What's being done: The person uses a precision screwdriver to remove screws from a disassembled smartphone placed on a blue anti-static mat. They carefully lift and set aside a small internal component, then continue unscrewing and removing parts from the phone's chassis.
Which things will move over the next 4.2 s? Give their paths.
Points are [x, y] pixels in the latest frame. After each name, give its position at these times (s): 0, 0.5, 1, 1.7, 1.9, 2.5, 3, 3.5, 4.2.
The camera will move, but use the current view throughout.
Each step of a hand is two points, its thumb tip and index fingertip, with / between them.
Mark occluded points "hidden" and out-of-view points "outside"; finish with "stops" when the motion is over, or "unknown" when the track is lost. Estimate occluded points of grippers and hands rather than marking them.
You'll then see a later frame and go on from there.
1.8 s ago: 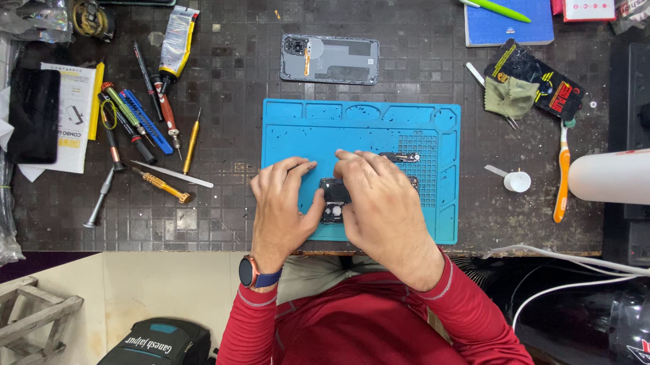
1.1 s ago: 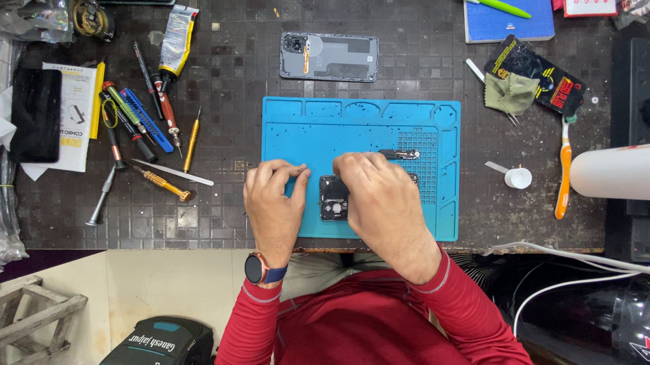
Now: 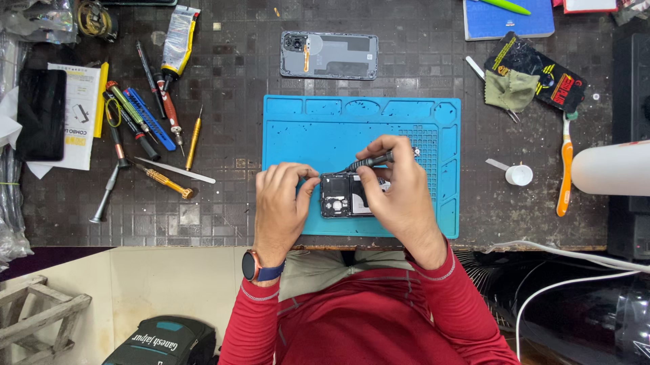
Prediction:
dark grey precision screwdriver: [368, 162] [363, 163] [360, 164] [344, 175] [337, 171] [352, 161] hidden hidden [322, 173]
right hand: [363, 168]/[374, 148] [358, 168]/[370, 151] [352, 174]/[369, 146] [339, 183]/[345, 161] [336, 181]/[335, 157] [341, 175]/[359, 140] [318, 180]/[333, 174] [316, 177]/[331, 163] [326, 184]/[325, 159]

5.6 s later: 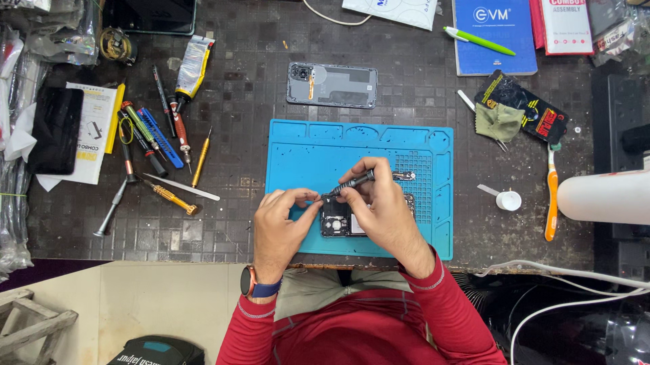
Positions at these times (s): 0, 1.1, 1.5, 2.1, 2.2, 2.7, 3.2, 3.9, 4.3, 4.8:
dark grey precision screwdriver: [351, 184] [382, 227] [382, 227] hidden hidden hidden hidden [359, 232] [360, 230] [375, 221]
left hand: [319, 205]/[312, 195] [319, 205]/[318, 196] [314, 201]/[317, 188] [319, 204]/[317, 195] [318, 204]/[316, 195] [320, 204]/[318, 197] [321, 204]/[319, 198] [321, 205]/[318, 198] [321, 205]/[318, 199] [325, 212]/[322, 205]
right hand: [348, 190]/[360, 171] [364, 234]/[392, 207] [364, 234]/[391, 206] [351, 241]/[363, 232] [351, 240]/[359, 230] [356, 239]/[353, 224] [372, 250]/[362, 229] [372, 247]/[363, 228] [371, 244]/[365, 223] [370, 230]/[378, 211]

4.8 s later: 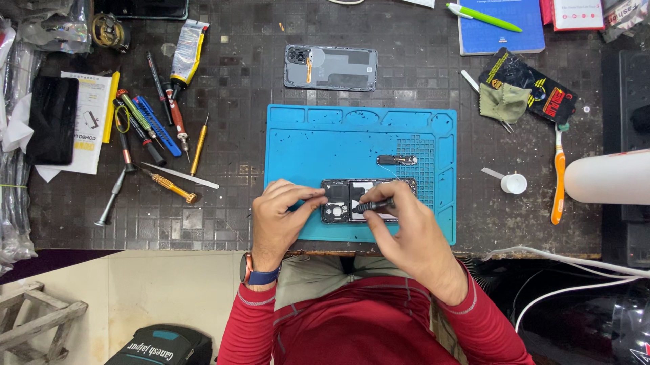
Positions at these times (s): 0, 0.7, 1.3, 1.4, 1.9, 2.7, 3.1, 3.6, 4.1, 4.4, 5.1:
dark grey precision screwdriver: [373, 206] [365, 191] [369, 187] [367, 188] [359, 189] hidden hidden hidden [341, 194] [361, 188] [360, 182]
left hand: [322, 199]/[319, 192] [325, 203]/[322, 188] [316, 193]/[318, 179] [314, 192]/[316, 180] [311, 192]/[312, 182] [311, 191]/[311, 182] [310, 191]/[311, 182] [311, 193]/[312, 182] [314, 193]/[313, 183] [315, 195]/[315, 184] [318, 197]/[319, 186]
right hand: [368, 215]/[375, 196] [360, 197]/[373, 185] [360, 196]/[382, 172] [358, 197]/[378, 174] [350, 199]/[367, 178] [330, 203]/[328, 190] [341, 210]/[330, 192] [338, 214]/[335, 186] [344, 204]/[343, 182] [357, 195]/[367, 175] [356, 191]/[373, 170]

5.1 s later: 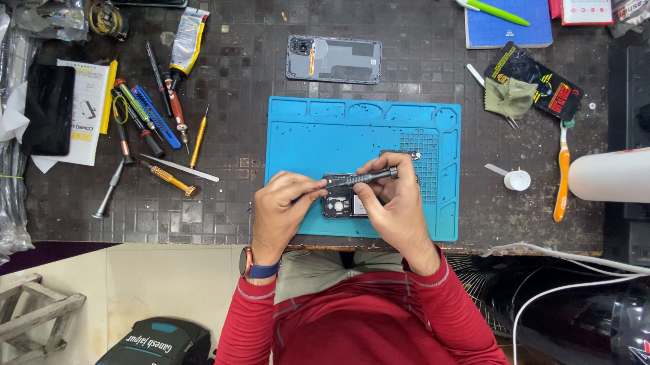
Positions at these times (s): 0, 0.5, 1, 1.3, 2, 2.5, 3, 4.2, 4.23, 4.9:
dark grey precision screwdriver: [364, 177] [366, 189] [359, 192] [343, 208] hidden hidden [367, 177] [362, 195] [362, 195] hidden
right hand: [359, 186]/[377, 165] [356, 197]/[374, 172] [350, 201]/[363, 178] [334, 212]/[340, 197] [333, 202]/[330, 187] [352, 214]/[343, 190] [365, 184]/[374, 166] [348, 208]/[371, 175] [348, 209]/[371, 176] [317, 229]/[332, 226]

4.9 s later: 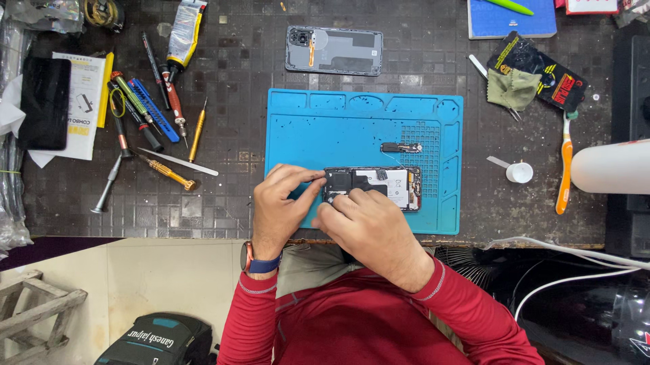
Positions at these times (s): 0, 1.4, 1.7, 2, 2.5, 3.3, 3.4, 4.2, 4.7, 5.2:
dark grey precision screwdriver: hidden hidden hidden [345, 201] [364, 185] [361, 187] [362, 187] hidden hidden [343, 204]
right hand: [317, 223]/[333, 220] [342, 218]/[332, 198] [337, 213]/[333, 197] [345, 211]/[343, 191] [360, 193]/[368, 167] [357, 194]/[366, 172] [355, 195]/[366, 173] [333, 222]/[339, 207] [330, 220]/[331, 203] [341, 211]/[345, 195]

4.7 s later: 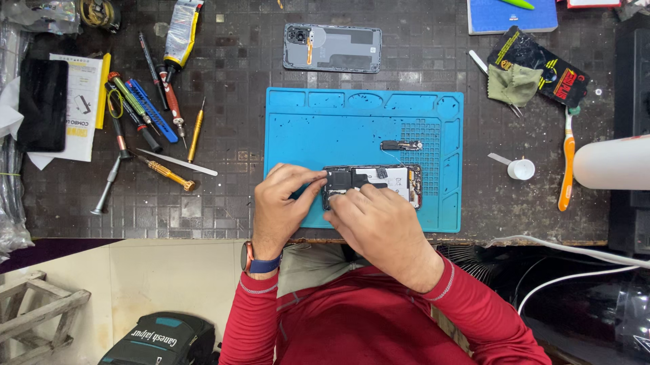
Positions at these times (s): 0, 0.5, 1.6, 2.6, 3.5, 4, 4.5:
dark grey precision screwdriver: hidden [343, 203] [372, 173] [445, 177] stops
left hand: [321, 181]/[321, 171] [321, 181]/[321, 171] [326, 187]/[327, 177] [321, 179]/[321, 170] [368, 104]/[370, 97] [364, 101]/[373, 91] [357, 95]/[366, 75]
right hand: [330, 219]/[331, 202] [341, 211]/[344, 194] [372, 178]/[384, 160] [441, 175]/[459, 166] stops

